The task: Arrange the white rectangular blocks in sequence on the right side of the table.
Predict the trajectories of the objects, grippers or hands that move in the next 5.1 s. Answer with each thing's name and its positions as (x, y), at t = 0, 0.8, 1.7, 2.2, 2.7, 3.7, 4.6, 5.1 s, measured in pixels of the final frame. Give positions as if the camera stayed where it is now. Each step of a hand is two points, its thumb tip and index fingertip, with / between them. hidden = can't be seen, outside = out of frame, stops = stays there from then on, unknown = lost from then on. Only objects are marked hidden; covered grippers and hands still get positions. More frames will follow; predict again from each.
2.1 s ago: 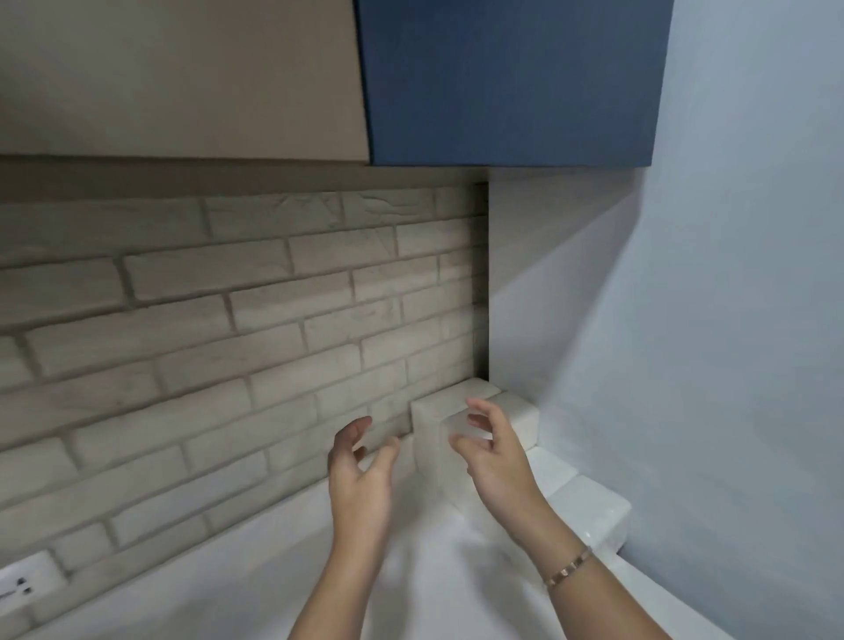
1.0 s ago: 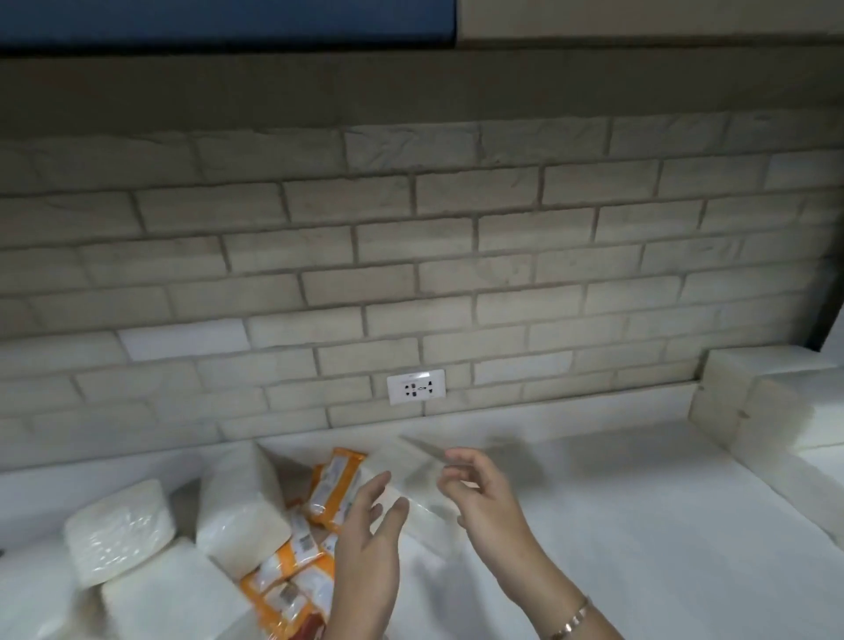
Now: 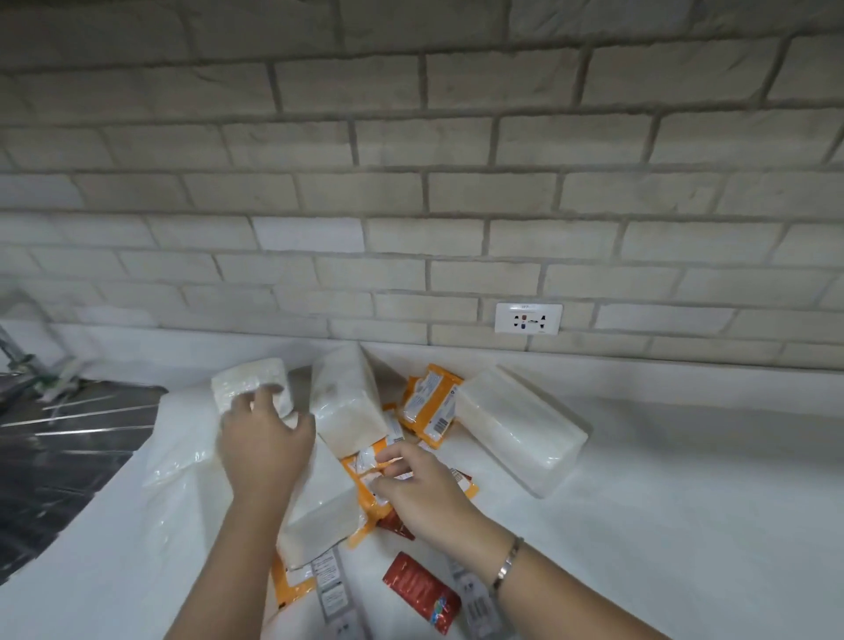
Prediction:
white plastic-wrapped tissue pack: (251, 389) (280, 324) (843, 446) outside outside outside outside outside
left hand: (308, 406)/(273, 389) (300, 350)/(275, 324) (824, 442)/(711, 395) outside outside outside outside (740, 441)/(715, 393)
right hand: (374, 476)/(371, 457) (427, 432)/(424, 419) outside outside outside outside outside outside

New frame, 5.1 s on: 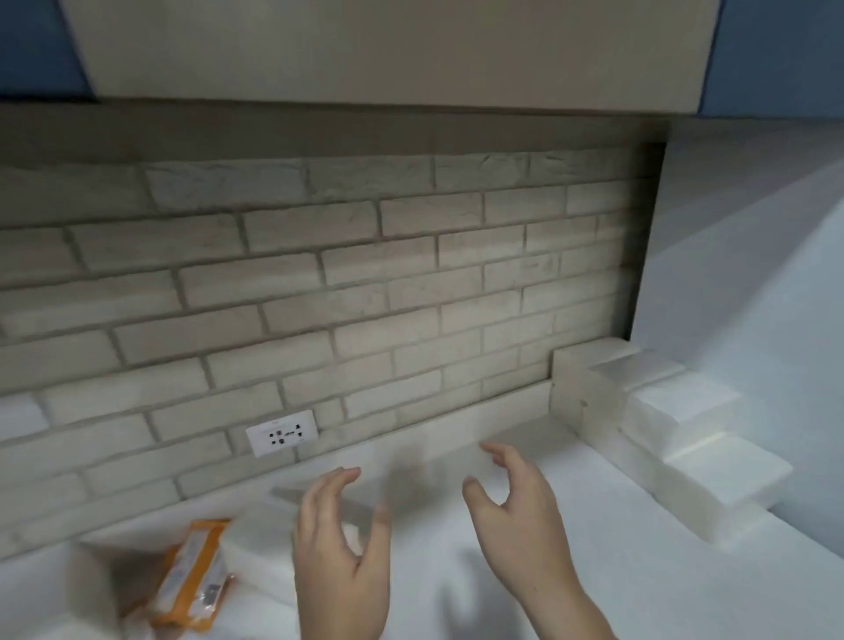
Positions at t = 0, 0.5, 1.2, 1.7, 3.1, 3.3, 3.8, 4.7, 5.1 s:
white plastic-wrapped tissue pack: hidden outside outside outside (474, 483) (528, 473) (645, 462) hidden hidden
left hand: (377, 510)/(361, 474) outside outside outside (455, 483)/(447, 451) (552, 525)/(519, 455) (635, 448)/(655, 464) unknown
right hand: (472, 478)/(477, 440) (200, 589)/(215, 549) outside outside (516, 441)/(504, 433) (574, 442)/(557, 426) (699, 433)/(698, 428) unknown

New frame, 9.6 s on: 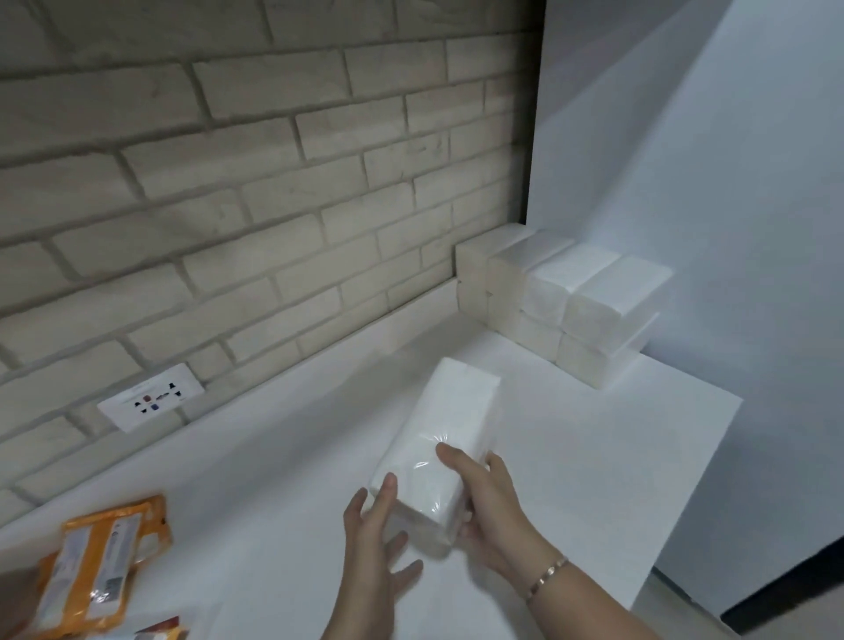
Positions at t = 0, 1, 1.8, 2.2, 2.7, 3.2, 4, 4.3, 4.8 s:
white plastic-wrapped tissue pack: (439, 446) (491, 326) (485, 212) (497, 222) stops
left hand: (401, 484)/(380, 475) (479, 333)/(462, 337) (470, 210)/(450, 226) (477, 212)/(462, 226) (481, 208)/(470, 225) (509, 199)/(510, 210) (341, 371)/(355, 371) (201, 515)/(226, 502) outside
right hand: (434, 456)/(451, 449) (528, 287)/(541, 265) (514, 193)/(517, 179) (536, 222)/(519, 198) (537, 217)/(527, 191) (547, 198)/(541, 196) (399, 326)/(394, 320) (275, 453)/(264, 447) (190, 534)/(182, 532)

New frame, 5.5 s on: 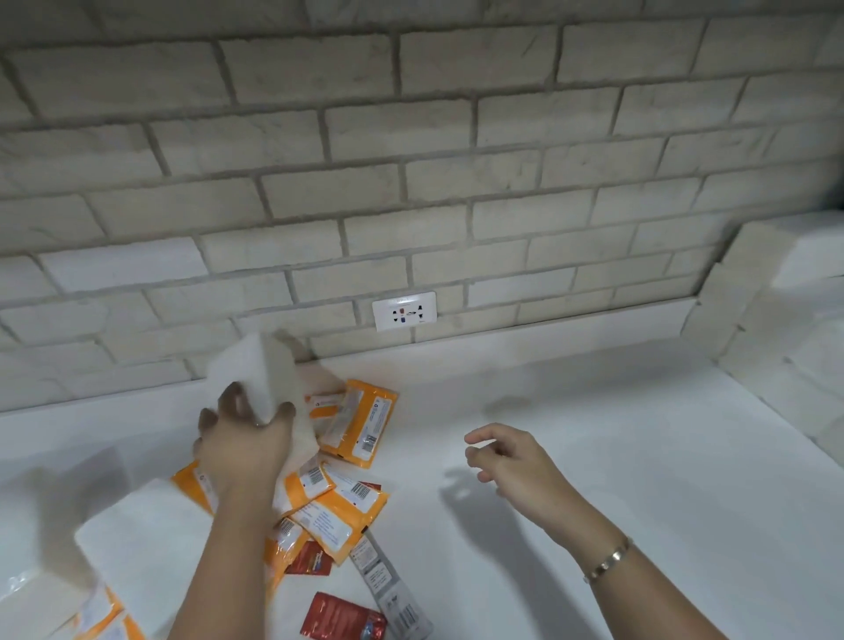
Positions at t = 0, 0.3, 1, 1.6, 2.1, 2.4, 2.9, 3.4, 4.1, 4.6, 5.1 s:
white plastic-wrapped tissue pack: (264, 402) (449, 385) (697, 406) (821, 322) outside outside outside (843, 270) stops
left hand: (292, 404)/(246, 386) (457, 430)/(408, 359) (694, 431)/(657, 430) (834, 320)/(783, 337) outside/(776, 276) outside/(755, 268) outside/(799, 269) (826, 279)/(814, 287) (590, 380)/(591, 384) (407, 507)/(412, 510) (258, 530)/(179, 512)
right hand: (472, 449)/(465, 441) (506, 399)/(501, 392) (723, 400)/(720, 404) outside outside outside outside outside (658, 367)/(654, 359) (458, 475)/(453, 465) (356, 534)/(350, 527)

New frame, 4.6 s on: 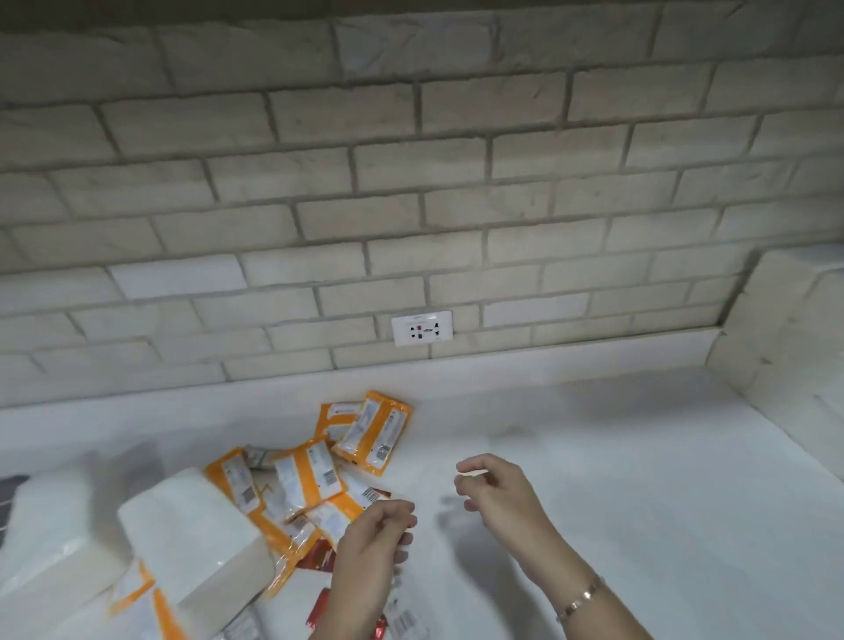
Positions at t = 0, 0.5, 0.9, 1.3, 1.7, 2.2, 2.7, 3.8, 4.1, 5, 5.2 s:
white plastic-wrapped tissue pack: (195, 550) (195, 550) (175, 535) (241, 498) (472, 458) (647, 445) outside outside stops
left hand: (404, 513)/(410, 517) (268, 524)/(201, 503) (244, 557)/(213, 535) (201, 504)/(206, 502) (450, 491)/(435, 440) (658, 473)/(622, 417) outside/(789, 386) outside outside (821, 374)/(812, 388) (722, 407)/(715, 413)
right hand: (454, 487)/(449, 477) (355, 535)/(350, 528) (368, 534)/(363, 529) (386, 489)/(381, 492) (481, 438)/(478, 430) (664, 427)/(607, 424) (836, 391)/outside outside outside outside (809, 377)/(777, 363)

